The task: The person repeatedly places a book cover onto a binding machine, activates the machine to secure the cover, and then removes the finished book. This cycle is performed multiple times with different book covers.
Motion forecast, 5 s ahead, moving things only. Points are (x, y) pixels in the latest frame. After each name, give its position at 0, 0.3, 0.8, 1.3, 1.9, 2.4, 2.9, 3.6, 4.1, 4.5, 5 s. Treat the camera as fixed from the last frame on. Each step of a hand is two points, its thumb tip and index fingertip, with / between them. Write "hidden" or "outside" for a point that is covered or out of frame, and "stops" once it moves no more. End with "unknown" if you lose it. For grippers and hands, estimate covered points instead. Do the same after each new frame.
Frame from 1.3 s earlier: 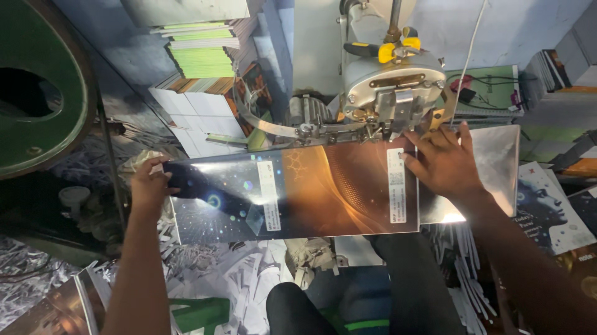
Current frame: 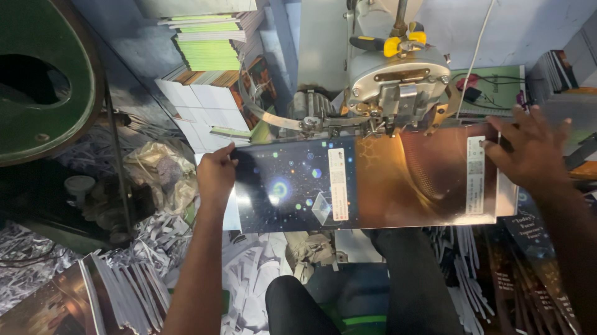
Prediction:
glossy book with blue space and brown cover: (361, 181) (373, 179) (379, 180) (412, 178) (431, 175) (461, 173) (476, 172) (504, 170) (507, 169) (520, 174) outside
left hand: (232, 162)/(231, 144) (245, 161)/(242, 143) (243, 164)/(246, 155) (278, 165)/(281, 156) (294, 167)/(300, 154) (322, 164)/(329, 151) (334, 164)/(342, 152) (364, 168)/(370, 149) (367, 168)/(372, 149) (367, 173)/(372, 150) (370, 174)/(374, 153)
right hand: (487, 148)/(495, 121) (501, 145)/(511, 118) (466, 143)/(490, 127) (405, 153)/(410, 127) (400, 153)/(405, 126) (418, 154)/(423, 125) (412, 153)/(418, 127) (418, 156)/(421, 126) (456, 160)/(448, 120) (524, 157)/(510, 116) outside

